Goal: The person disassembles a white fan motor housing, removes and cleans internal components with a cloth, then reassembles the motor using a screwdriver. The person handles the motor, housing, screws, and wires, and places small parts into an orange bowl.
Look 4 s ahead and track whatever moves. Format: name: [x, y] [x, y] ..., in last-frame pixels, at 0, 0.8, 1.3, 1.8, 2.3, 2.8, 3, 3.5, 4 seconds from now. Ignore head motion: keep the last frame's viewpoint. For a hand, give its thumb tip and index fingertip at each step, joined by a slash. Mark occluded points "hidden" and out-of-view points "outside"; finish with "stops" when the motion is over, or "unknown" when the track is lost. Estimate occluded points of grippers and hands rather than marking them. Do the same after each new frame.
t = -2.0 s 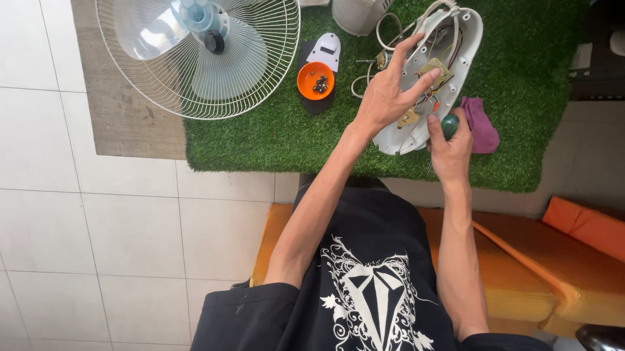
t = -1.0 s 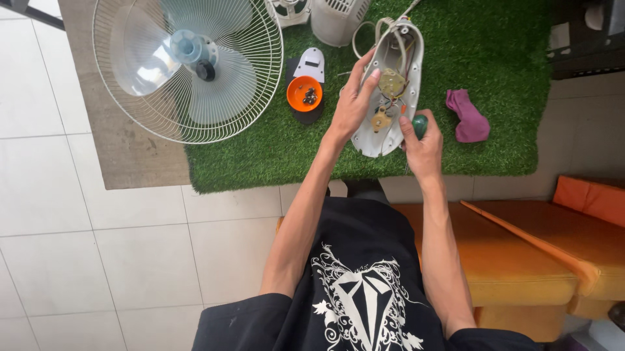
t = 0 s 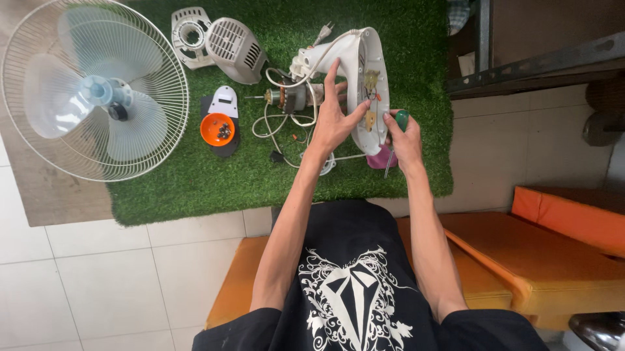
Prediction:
white fan base and neck housing: [363, 83] [377, 57] [375, 59] [367, 72] stops
green-handled screwdriver: [398, 127] [405, 112] [405, 118] [387, 121] stops
purple cloth: [381, 159] [381, 159] [381, 159] [381, 159] [367, 161] [325, 179] [304, 189] [305, 170] [305, 170]
small black capacitor: [276, 157] [276, 157] [276, 157] [276, 157] [276, 157] [268, 151] [256, 146] [250, 145] [248, 149]
left hand: [368, 105]/[333, 59] [360, 131]/[344, 106] [307, 157]/[302, 145] [267, 172]/[264, 162] [251, 169]/[250, 158] [278, 164]/[277, 149] [264, 150]/[258, 142] [257, 151]/[246, 132] [255, 150]/[239, 133]
right hand: [386, 115]/[385, 115] [400, 92]/[397, 93] [406, 96]/[402, 101] [388, 138]/[400, 129] [376, 160]/[385, 148] [334, 173]/[349, 163] [322, 157]/[327, 154] [281, 145]/[284, 142] [284, 150]/[288, 148]

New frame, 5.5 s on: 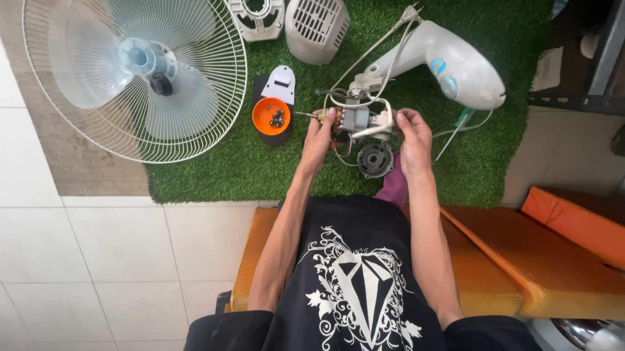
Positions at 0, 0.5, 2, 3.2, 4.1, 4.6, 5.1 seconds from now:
white fan base and neck housing: [449, 60] [401, 57] [385, 70] [415, 83] [392, 99] [393, 96] [390, 76]
fan motor assembly: [356, 121] [355, 144] [355, 149] [338, 145] [331, 129] [335, 128] [339, 120]
left hand: [329, 112]/[334, 112] [325, 136]/[344, 137] [355, 149]/[338, 127] [330, 140]/[338, 123] [320, 112]/[331, 116] [324, 113]/[332, 115] [324, 107]/[326, 110]
right hand: [400, 115]/[398, 111] [381, 131]/[380, 127] [384, 151]/[385, 149] [370, 147]/[370, 144] [334, 155]/[336, 149] [340, 155]/[343, 152] [300, 153]/[300, 149]

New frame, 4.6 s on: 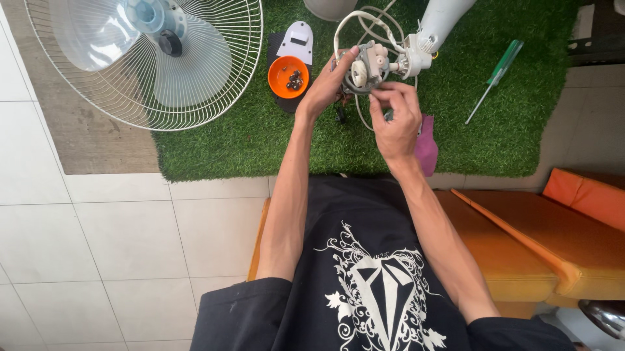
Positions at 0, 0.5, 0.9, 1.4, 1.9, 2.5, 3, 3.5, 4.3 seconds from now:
white fan base and neck housing: [443, 18] outside outside outside outside outside outside outside outside
fan motor assembly: [366, 67] [358, 61] [347, 59] [338, 51] [335, 43] [337, 46] [335, 47] stops
left hand: [353, 50]/[359, 59] [352, 46]/[351, 55] [346, 52]/[344, 58] [343, 47]/[342, 68] stops
right hand: [372, 98]/[376, 94] [319, 107]/[319, 104] [293, 100]/[296, 92] [286, 79]/[303, 66] [323, 90]/[335, 60] [283, 75]/[292, 72] [285, 79]/[292, 78] [273, 84]/[277, 74] [269, 79]/[274, 76]

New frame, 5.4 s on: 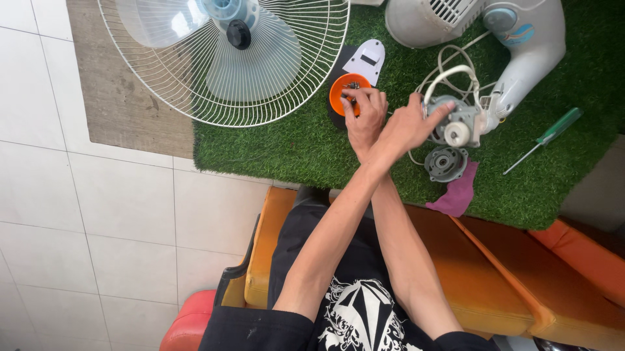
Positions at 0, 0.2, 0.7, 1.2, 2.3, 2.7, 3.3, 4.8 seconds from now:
white fan base and neck housing: [532, 47] [539, 45] [543, 58] [518, 67] stops
fan motor assembly: [453, 123] [460, 140] [450, 152] [447, 157] stops
small metal screw: [344, 97] [351, 100] [353, 113] [364, 108] [356, 109] [357, 109] [360, 112] [377, 107]
left hand: [446, 105]/[419, 105] [457, 125]/[426, 113] [449, 150]/[428, 122] [450, 156]/[444, 130] [352, 112]/[354, 109] [354, 113]/[355, 114] [357, 109]/[359, 111] [357, 97]/[364, 109]
right hand: [343, 100]/[347, 92] [349, 105]/[355, 99] [350, 116]/[359, 108] [358, 114]/[366, 106] [356, 118]/[358, 110] [357, 119]/[360, 114] [359, 121]/[364, 113] [377, 112]/[376, 106]

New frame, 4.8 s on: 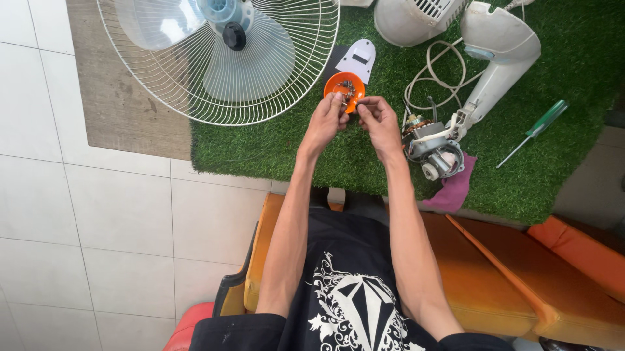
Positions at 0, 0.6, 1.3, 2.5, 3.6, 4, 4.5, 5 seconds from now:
white fan base and neck housing: [501, 51] [501, 51] [501, 51] [498, 79] [507, 64] [517, 61] [536, 47] [543, 41]
fan motor assembly: [430, 146] [430, 146] [430, 146] [435, 155] [442, 116] [455, 109] [477, 102] [481, 96]
round gray motor end cover: [449, 160] [449, 160] [449, 160] [449, 168] hidden hidden [482, 156] [482, 156]
small metal screw: [358, 103] [383, 119] hidden hidden [452, 139] [468, 131] [477, 119] [491, 115]
left hand: [338, 95]/[347, 106] [380, 117]/[378, 123] [431, 179]/[404, 133] [445, 181]/[419, 131] [461, 120]/[416, 91] [476, 112]/[424, 70] [491, 109]/[488, 56] [470, 123]/[487, 69]
right hand: [358, 108]/[357, 102] [385, 125]/[389, 122] [467, 175]/[467, 169] [461, 167]/[458, 162] [449, 146]/[457, 142] [461, 134]/[470, 134] [472, 122]/[481, 123] [491, 119]/[499, 118]

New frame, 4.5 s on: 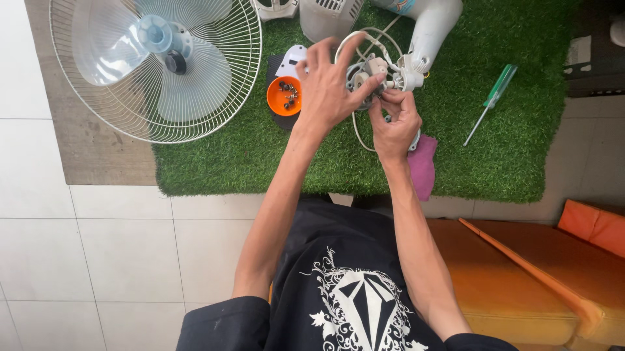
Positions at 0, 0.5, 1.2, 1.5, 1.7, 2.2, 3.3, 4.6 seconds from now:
white fan base and neck housing: [432, 21] [436, 12] [435, 7] [436, 3] [434, 3] outside outside [428, 11]
fan motor assembly: [368, 78] [371, 70] [365, 63] [370, 62] [369, 59] [369, 57] [363, 69] [350, 63]
small metal screw: [377, 95] [385, 87] [369, 37] [387, 40] [386, 41] [395, 35] [390, 72] hidden
left hand: [380, 81]/[358, 33] [375, 100]/[365, 46] [369, 93]/[357, 45] [374, 92]/[363, 47] [376, 90]/[365, 44] [375, 105]/[362, 47] [360, 116]/[367, 75] [351, 103]/[340, 42]
right hand: [374, 98]/[383, 98] [386, 91]/[394, 89] [369, 41]/[370, 38] [386, 41]/[383, 41] [387, 43]/[386, 42] [394, 38]/[390, 37] [387, 72]/[389, 71] [385, 74]/[373, 82]

